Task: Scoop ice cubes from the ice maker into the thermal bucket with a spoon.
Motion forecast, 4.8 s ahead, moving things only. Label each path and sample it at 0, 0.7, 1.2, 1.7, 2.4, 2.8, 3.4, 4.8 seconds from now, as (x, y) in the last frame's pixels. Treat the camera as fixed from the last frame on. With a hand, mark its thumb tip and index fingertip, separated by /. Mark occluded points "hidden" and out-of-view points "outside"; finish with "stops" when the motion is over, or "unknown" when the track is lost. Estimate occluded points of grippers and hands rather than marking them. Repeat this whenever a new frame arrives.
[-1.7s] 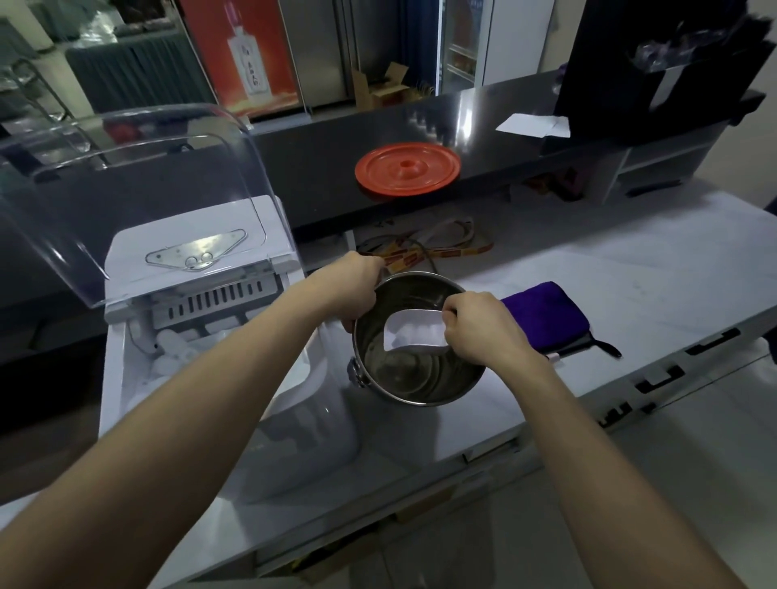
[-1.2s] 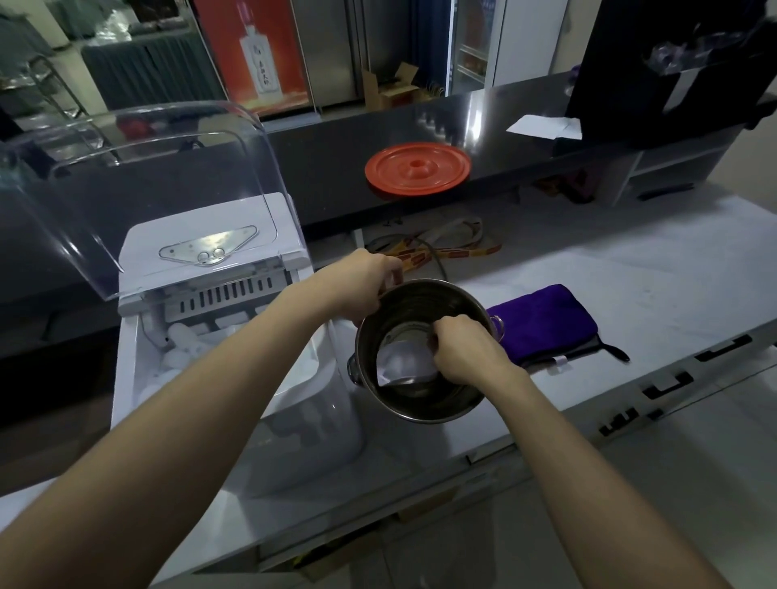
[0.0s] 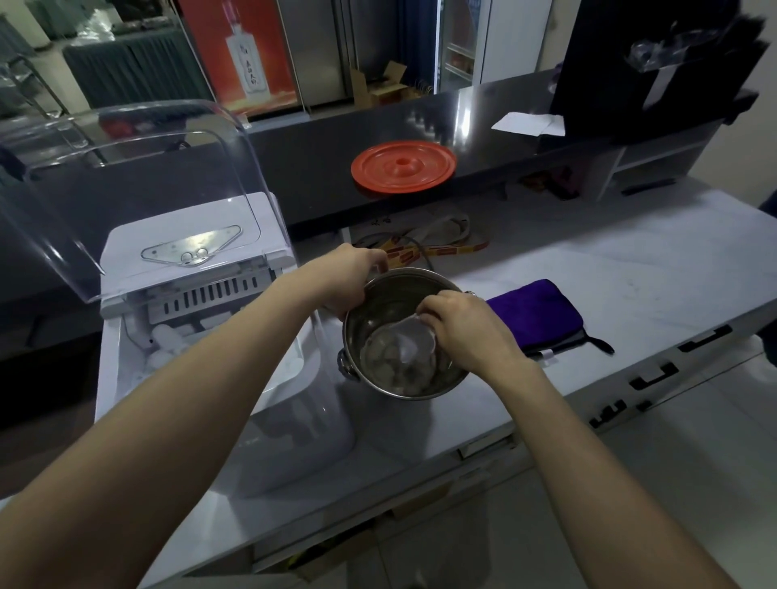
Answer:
stainless steel bucket: (407, 336) (405, 354) (410, 352) (437, 322) (449, 488) outside outside (103, 483)
white plastic ice scoop: (409, 341) (432, 309) (445, 348) (474, 316) (508, 489) outside outside (65, 440)
left hand: (365, 293)/(385, 271) (349, 307)/(359, 296) (362, 309)/(373, 287) (377, 282)/(386, 263) (346, 428)/(371, 387) outside/(179, 562) outside (37, 427)/(42, 419)
right hand: (423, 307)/(419, 309) (464, 280)/(454, 287) (458, 307)/(471, 295) (508, 277)/(508, 270) (562, 442)/(555, 432) (375, 538)/(371, 529) (153, 565)/(167, 567) (113, 409)/(113, 415)

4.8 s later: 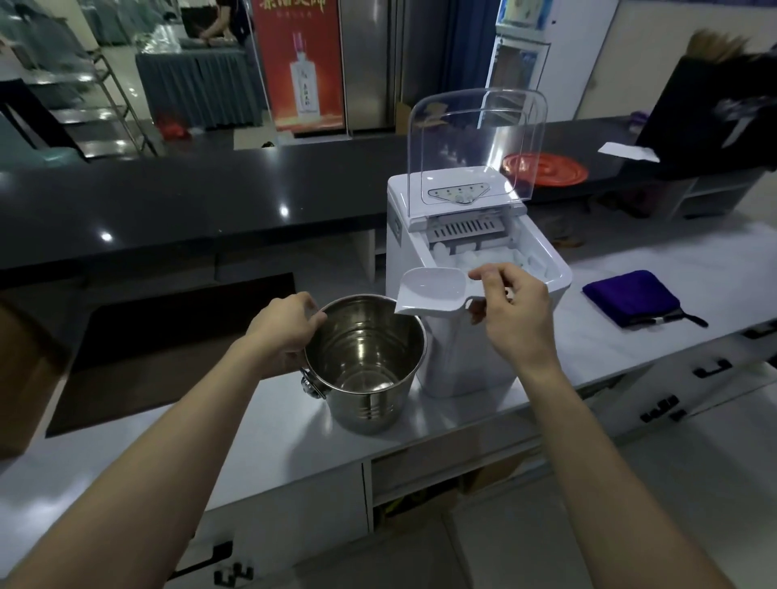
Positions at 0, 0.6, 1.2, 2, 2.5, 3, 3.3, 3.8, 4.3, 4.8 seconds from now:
white plastic ice scoop: (432, 291) (495, 239) (479, 275) (488, 246) (490, 258) (479, 266) (475, 272) (457, 273) (469, 255) (472, 247)
scoopful of ice cubes: hidden hidden hidden hidden hidden hidden hidden (444, 274) (457, 259) (459, 250)
left hand: (324, 312)/(316, 311) (405, 238)/(401, 217) (407, 189)/(413, 175) (406, 190)/(410, 173) (420, 228)/(418, 192) (417, 226)/(418, 195) (413, 228)/(418, 196) (415, 228)/(418, 197) (418, 226)/(421, 197) (401, 223)/(408, 200)
right hand: (490, 265)/(473, 275) (548, 219)/(533, 230) (516, 235)/(507, 250) (521, 215)/(511, 226) (504, 237)/(511, 240) (494, 241)/(507, 258) (497, 250)/(515, 264) (484, 254)/(494, 272) (503, 242)/(514, 262) (505, 232)/(523, 251)

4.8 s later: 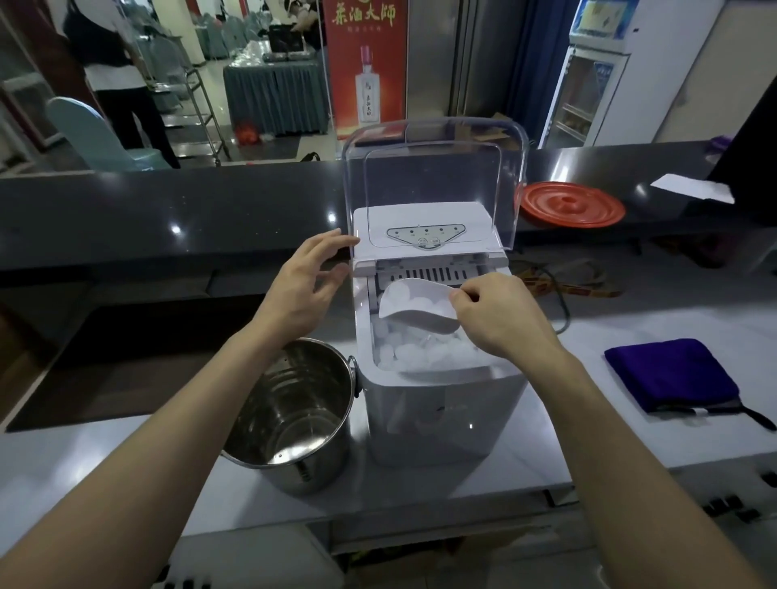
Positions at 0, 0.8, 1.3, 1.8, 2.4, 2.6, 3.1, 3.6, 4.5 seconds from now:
white plastic ice scoop: (419, 305) (273, 338) (284, 390) (272, 409) (276, 403) (274, 389) (326, 334) (461, 308) (468, 318)
scoopful of ice cubes: (420, 301) (298, 332) (307, 386) (288, 411) (314, 444) (314, 444) (314, 444) (314, 444) hidden
left hand: (347, 266)/(358, 240) (227, 300)/(242, 291) (259, 351)/(271, 354) (261, 350)/(269, 353) (264, 349)/(270, 353) (265, 346)/(273, 348) (293, 315)/(304, 305) (375, 298)/(377, 267) (373, 299)/(378, 278)
right hand: (465, 290)/(480, 319) (319, 329)/(321, 366) (331, 387)/(322, 407) (315, 403)/(308, 416) (287, 386)/(306, 388) (298, 367)/(312, 378) (355, 313)/(367, 331) (487, 284)/(500, 302) (472, 294)/(496, 290)

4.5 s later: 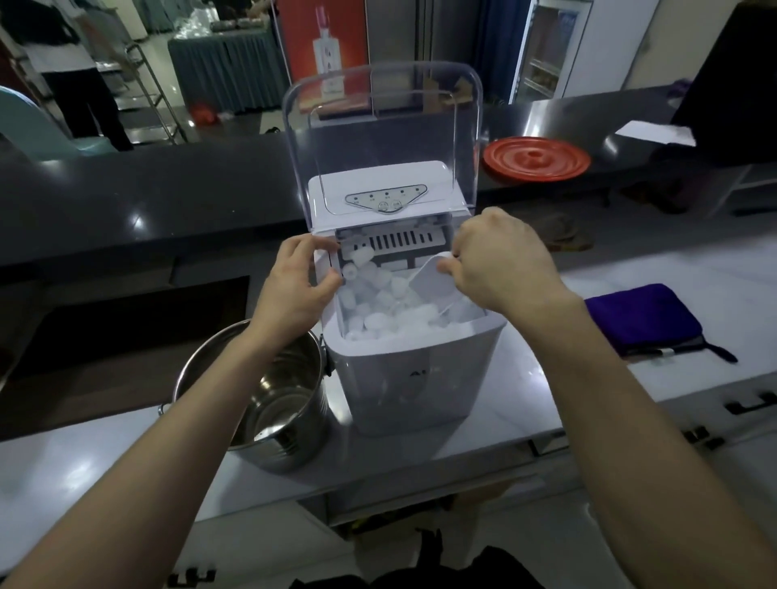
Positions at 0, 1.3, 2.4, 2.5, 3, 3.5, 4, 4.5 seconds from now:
white plastic ice scoop: (435, 281) (422, 307) (410, 310) (409, 310) (406, 306) (394, 284) (380, 265) (300, 272)
scoopful of ice cubes: hidden hidden hidden hidden (396, 296) (393, 279) (380, 259) (302, 266)
left hand: (338, 271)/(341, 248) (337, 272)/(339, 253) (340, 270)/(341, 256) (338, 270)/(340, 257) (339, 269)/(340, 257) (338, 268)/(339, 259) (297, 266)/(299, 254) (206, 321)/(211, 307)
right hand: (437, 256)/(461, 249) (447, 280)/(451, 290) (431, 287)/(437, 298) (434, 286)/(438, 298) (446, 289)/(442, 300) (443, 272)/(441, 284) (436, 253)/(439, 272) (354, 248)/(362, 282)

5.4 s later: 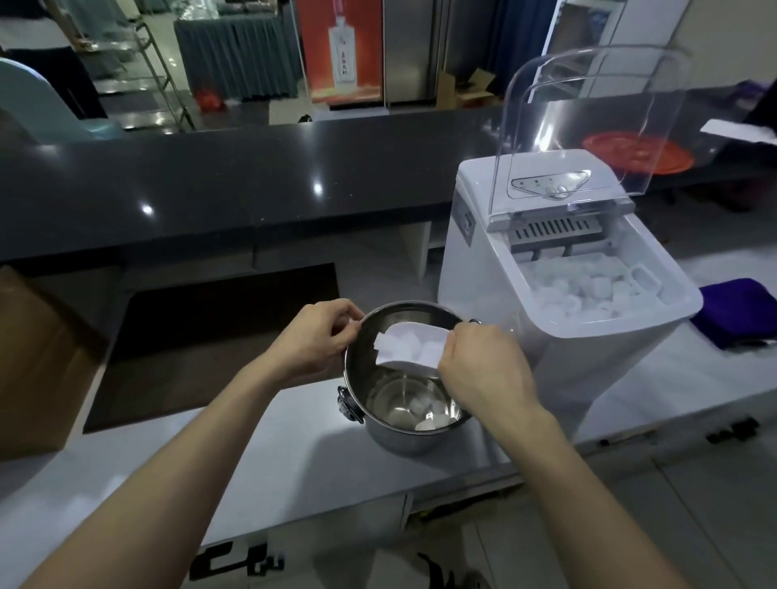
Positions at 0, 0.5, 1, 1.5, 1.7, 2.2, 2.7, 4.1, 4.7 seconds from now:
white plastic ice scoop: (413, 349) (382, 391) (404, 346) (562, 236) (605, 256) (599, 281) (582, 296) (556, 291) (550, 277)
scoopful of ice cubes: (404, 345) (379, 394) (417, 401) stops
left hand: (360, 322)/(365, 329) (360, 322)/(363, 325) (364, 313)/(369, 318) (434, 264)/(437, 259) (486, 243)/(489, 227) (499, 245)/(492, 218) (491, 241)/(489, 216) (488, 242)/(492, 220) (489, 241)/(495, 224)
right hand: (463, 339)/(457, 355) (417, 375)/(414, 381) (425, 326)/(431, 332) (613, 212)/(616, 244) (651, 233)/(656, 261) (631, 254)/(644, 262) (611, 269)/(622, 273) (598, 260)/(590, 265) (595, 252)/(587, 259)

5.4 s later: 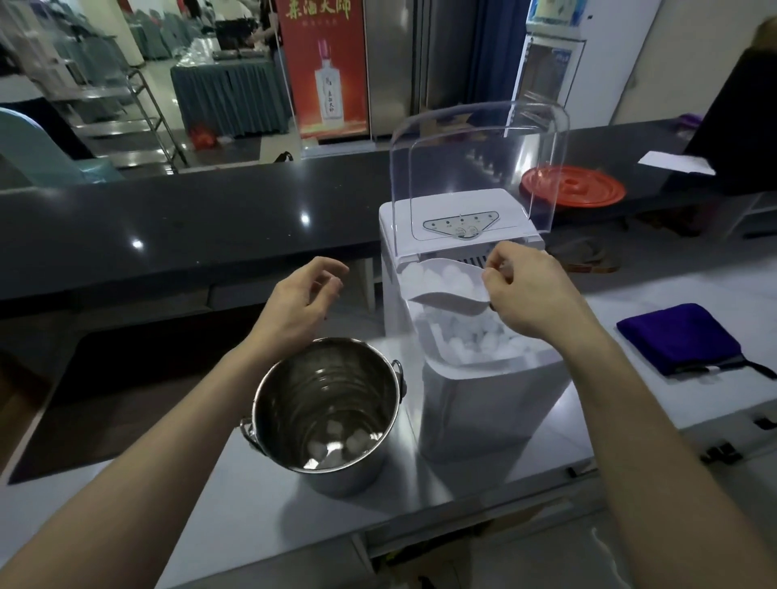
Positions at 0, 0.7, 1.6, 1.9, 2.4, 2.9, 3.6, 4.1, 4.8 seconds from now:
white plastic ice scoop: (447, 285) (351, 328) (303, 404) (304, 422) (302, 422) (313, 392) (424, 286) (512, 286) (520, 282)
scoopful of ice cubes: (441, 279) (349, 319) (296, 408) (299, 424) (328, 436) (328, 436) (328, 436) (328, 436) hidden
left hand: (337, 279)/(348, 272) (301, 349)/(299, 355) (273, 347)/(280, 350) (279, 346)/(286, 347) (285, 343)/(294, 343) (283, 342)/(302, 339) (329, 314)/(340, 303) (412, 266)/(414, 238) (405, 265)/(425, 237)
right hand: (493, 268)/(490, 279) (398, 306)/(396, 316) (343, 377)/(341, 385) (342, 397)/(336, 395) (313, 409)/(321, 394) (331, 373)/(328, 365) (467, 263)/(465, 261) (545, 263)/(545, 261) (543, 273)/(548, 270)

